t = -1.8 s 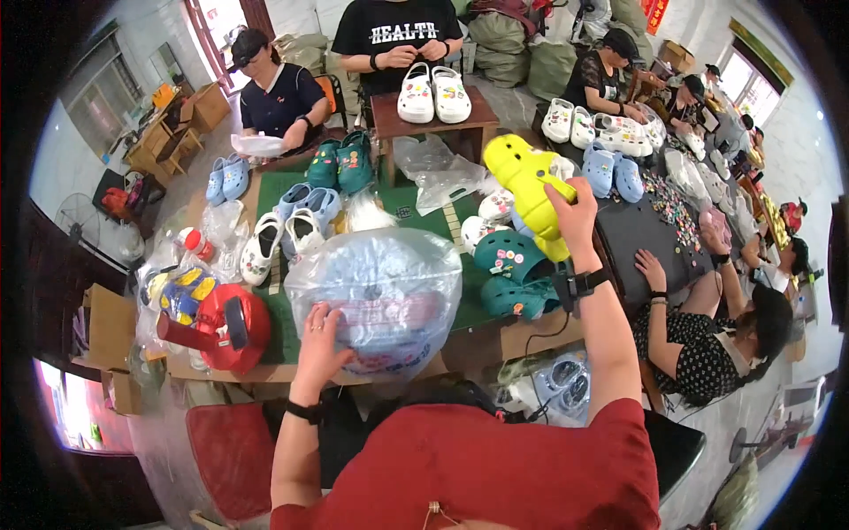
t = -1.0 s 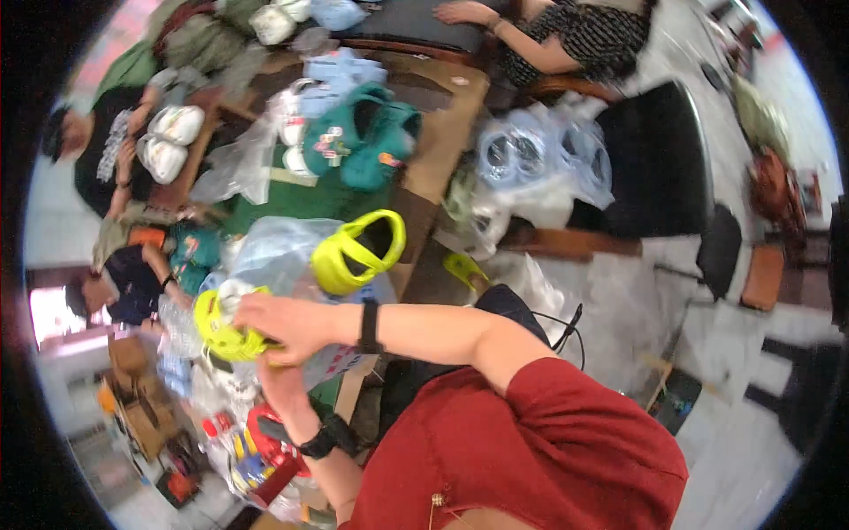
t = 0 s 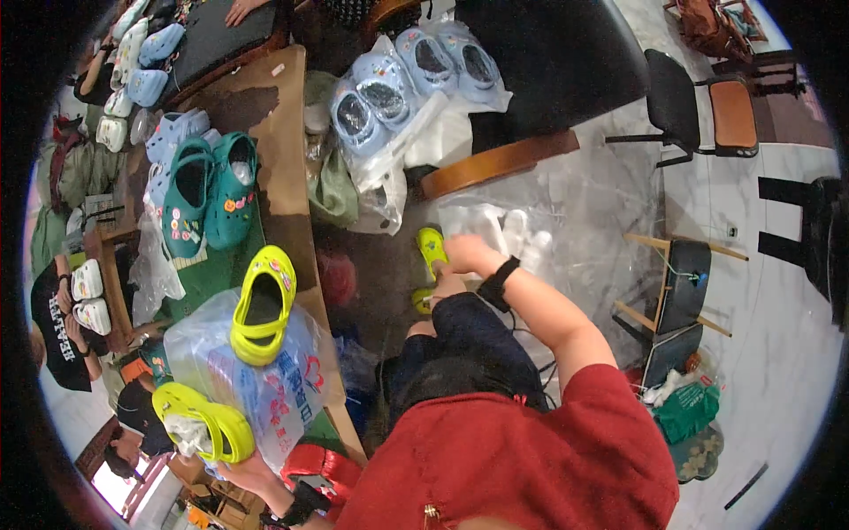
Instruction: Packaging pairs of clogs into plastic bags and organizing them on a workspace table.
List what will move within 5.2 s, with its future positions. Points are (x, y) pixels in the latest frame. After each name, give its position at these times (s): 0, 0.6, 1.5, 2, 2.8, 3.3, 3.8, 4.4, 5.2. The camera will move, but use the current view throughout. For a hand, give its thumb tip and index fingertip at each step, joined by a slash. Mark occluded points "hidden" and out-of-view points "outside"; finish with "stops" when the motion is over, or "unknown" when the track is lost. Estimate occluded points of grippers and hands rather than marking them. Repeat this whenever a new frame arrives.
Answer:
yellow clog with flag charm: (203, 423) hidden hidden (202, 429) (213, 402) (224, 411) (218, 415) (217, 415) (228, 422)
white fabric bag: (504, 236) (504, 236) (482, 237) (522, 226) (434, 47) (410, 25) (407, 6) stops
bagged pair of white clogs: hidden hidden hidden hidden hidden (444, 115) (444, 115) (444, 115) (411, 124)
clear printed bag with white liner: (190, 435) hidden hidden (189, 450) (209, 408) (221, 421) (215, 430) (210, 432) (222, 442)
left hand: (220, 457)/(216, 438) (275, 342)/(254, 337) (255, 343)/(233, 337) (239, 429)/(211, 433) (233, 434)/(230, 417) (245, 447)/(241, 432) (239, 456)/(237, 442) (237, 453)/(233, 439) (260, 456)/(250, 456)
right hand: (444, 272)/(453, 257) (500, 213)/(511, 207) (497, 252)/(501, 250) (544, 277)/(545, 273) outside (508, 61)/(518, 57) (493, 70)/(503, 74) (544, 126)/(549, 115) (450, 103)/(453, 107)

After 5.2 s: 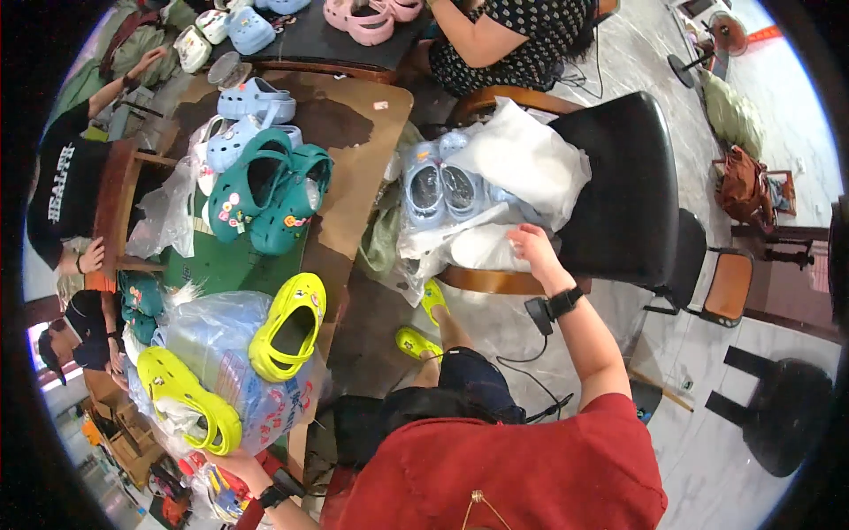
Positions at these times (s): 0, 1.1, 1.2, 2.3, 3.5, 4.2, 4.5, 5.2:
yellow clog with flag charm: (188, 400) (191, 398) (192, 399) (195, 396) (192, 391) (185, 409) (193, 414) (201, 412)
yellow clog with pink charms: (288, 327) (288, 327) (288, 327) (288, 327) (294, 324) (173, 384) (183, 402) (188, 375)
bagged pair of white clogs: (484, 248) (429, 158) (427, 157) (426, 173) (299, 388) stops
clear printed bag with white liner: (176, 416) (184, 414) (185, 415) (190, 411) (191, 386) (185, 406) (190, 410) (201, 408)
left hand: (212, 444)/(200, 439) (210, 442)/(204, 430) (216, 441)/(204, 433) (217, 439)/(209, 428) (221, 422)/(213, 406) (223, 439)/(210, 420) (224, 443)/(212, 428) (240, 437)/(222, 428)
right hand: (511, 228)/(512, 231) (393, 214)/(391, 180) (392, 218)/(388, 182) (486, 211)/(495, 186) (307, 294)/(279, 291) (186, 371)/(180, 383) (193, 400)/(188, 412) (171, 353)/(156, 367)

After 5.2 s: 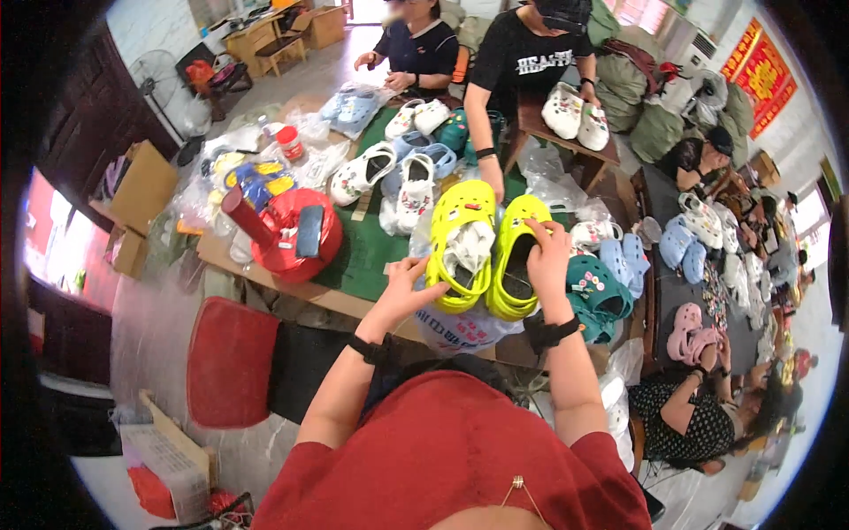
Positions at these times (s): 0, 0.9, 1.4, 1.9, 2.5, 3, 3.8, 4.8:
yellow clog with flag charm: (462, 246) (458, 240) (448, 242) (447, 253) (457, 253) (564, 216) stops
clear printed bag with white liner: (468, 249) (476, 249) (559, 251) (562, 258) (568, 269) (603, 296) (550, 315) (520, 273)
left hand: (444, 290)/(430, 258) (480, 310)/(452, 231) (483, 309)/(452, 236) (493, 335)/(491, 286) (455, 329)/(467, 286) (456, 331)/(466, 286) (500, 332)/(514, 307) (430, 262)/(437, 233)
right hand: (540, 246)/(529, 223) (490, 259)/(492, 249) (602, 277)/(604, 270) (583, 291)/(584, 279) (596, 312)/(603, 302) (622, 341)/(629, 333) (553, 366)/(566, 358) (625, 302)/(639, 291)

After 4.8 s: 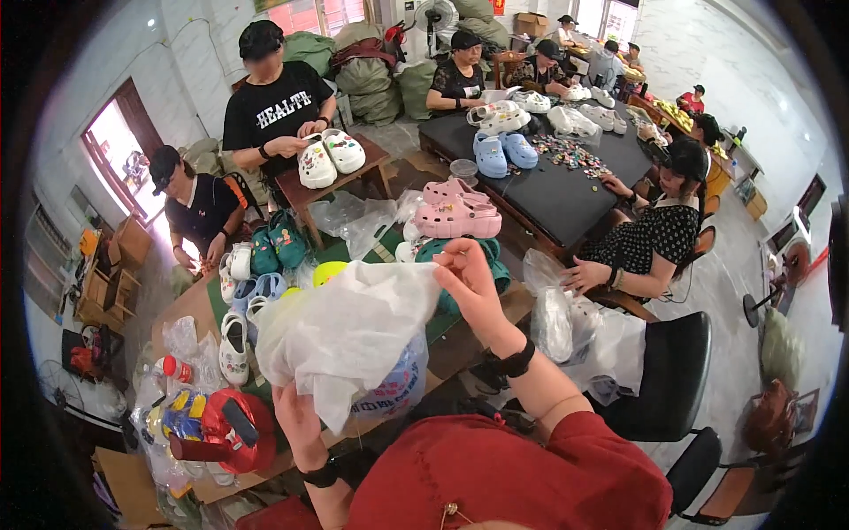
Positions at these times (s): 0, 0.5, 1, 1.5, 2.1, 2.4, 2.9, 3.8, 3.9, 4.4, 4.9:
yellow clog with flag charm: (292, 294) (292, 294) (292, 294) (292, 294) (292, 294) (292, 294) (292, 294) (292, 294) (292, 294) (292, 294) (314, 374)
yellow clog with pink charms: (330, 273) (330, 273) (330, 273) (330, 273) (330, 273) (330, 273) (330, 273) (330, 273) (330, 273) (352, 336) (373, 311)
clear printed bag with white liner: (348, 334) (342, 337) (345, 336) (336, 313) (335, 315) (340, 320) (217, 310) (302, 319) (303, 320) (283, 312) (283, 320)
left hand: (298, 380)/(286, 357) (311, 409)/(292, 380) (310, 394)/(295, 374) (312, 398)/(286, 380) (353, 390)/(295, 353) (339, 397)/(331, 369) (253, 380)/(242, 365) (315, 390)/(301, 372) (324, 391)/(314, 375) (277, 359)/(273, 355) (280, 359)/(272, 352)
right hand: (437, 273)/(443, 252) (398, 271)/(390, 259) (371, 271)/(360, 256) (379, 269)/(393, 234) (405, 290)/(415, 247) (408, 295)/(404, 272) (379, 292)/(371, 256) (366, 303)/(364, 294) (368, 301)/(367, 293) (362, 328)/(367, 314) (372, 332)/(387, 321)

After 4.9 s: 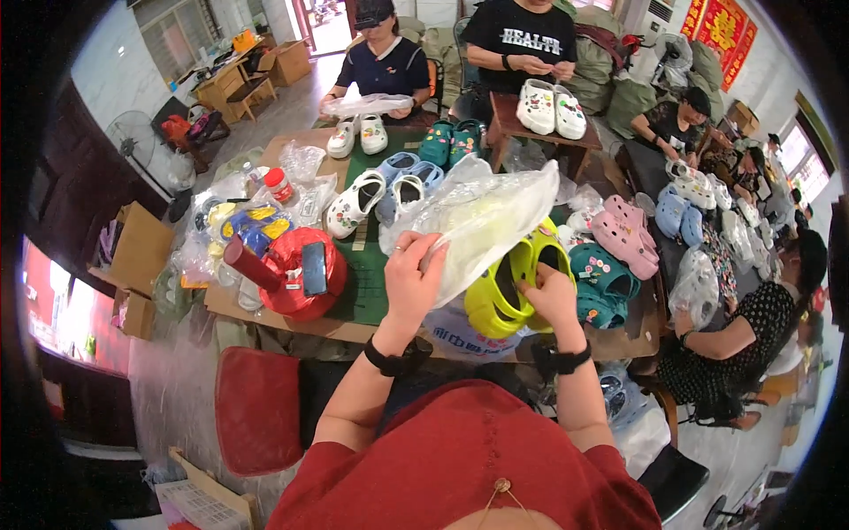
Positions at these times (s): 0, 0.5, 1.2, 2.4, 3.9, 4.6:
yellow clog with flag charm: (497, 291) (618, 317) (556, 336) (548, 357) (560, 340) (534, 298)
yellow clog with pink charms: (548, 269) (652, 316) (567, 307) (545, 313) (556, 305) (545, 289)
clear printed bag with white liner: (475, 219) (477, 244) (459, 232) (464, 235) (511, 230) (509, 225)
left hand: (443, 250)/(439, 238) (513, 284)/(510, 280) (479, 267)/(486, 271) (476, 283)/(469, 276) (512, 295)/(520, 277) (473, 278)/(468, 246)
right hand: (520, 284)/(538, 284) (619, 360)/(627, 345) (554, 360)/(568, 356) (536, 371)/(541, 344) (538, 352)/(547, 328) (519, 325)/(532, 316)

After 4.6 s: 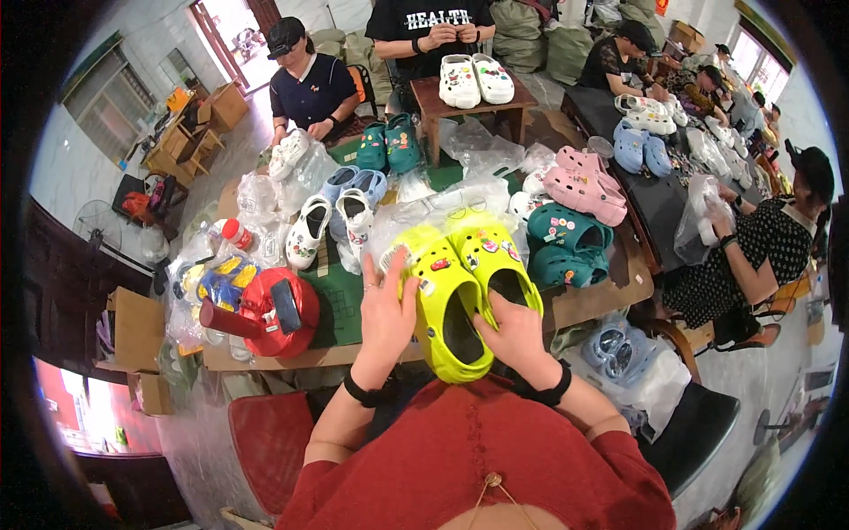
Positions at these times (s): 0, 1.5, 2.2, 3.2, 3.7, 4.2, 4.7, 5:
yellow clog with flag charm: (444, 305) (433, 313) (434, 321) (431, 320) (429, 317) (429, 312) (427, 311) (422, 305)
yellow clog with pink charms: (496, 272) (492, 291) (496, 304) (489, 308) (488, 307) (489, 299) (488, 301) (480, 292)
clear printed bag with white liner: (438, 219) (435, 229) (436, 230) (443, 227) (452, 230) stops
left hand: (416, 282)/(402, 252) (387, 295)/(385, 281) (390, 307)/(386, 300) (382, 304)/(378, 299) (390, 333)/(385, 329) (394, 332)/(390, 329) (390, 343)/(390, 338) (388, 346)/(389, 339)
right hand: (478, 316)/(489, 303) (517, 245)/(515, 245) (522, 264)/(524, 259) (521, 272)/(524, 262) (520, 318)/(527, 299) (523, 309)/(523, 278) (518, 311)/(516, 304) (512, 345)/(512, 304)

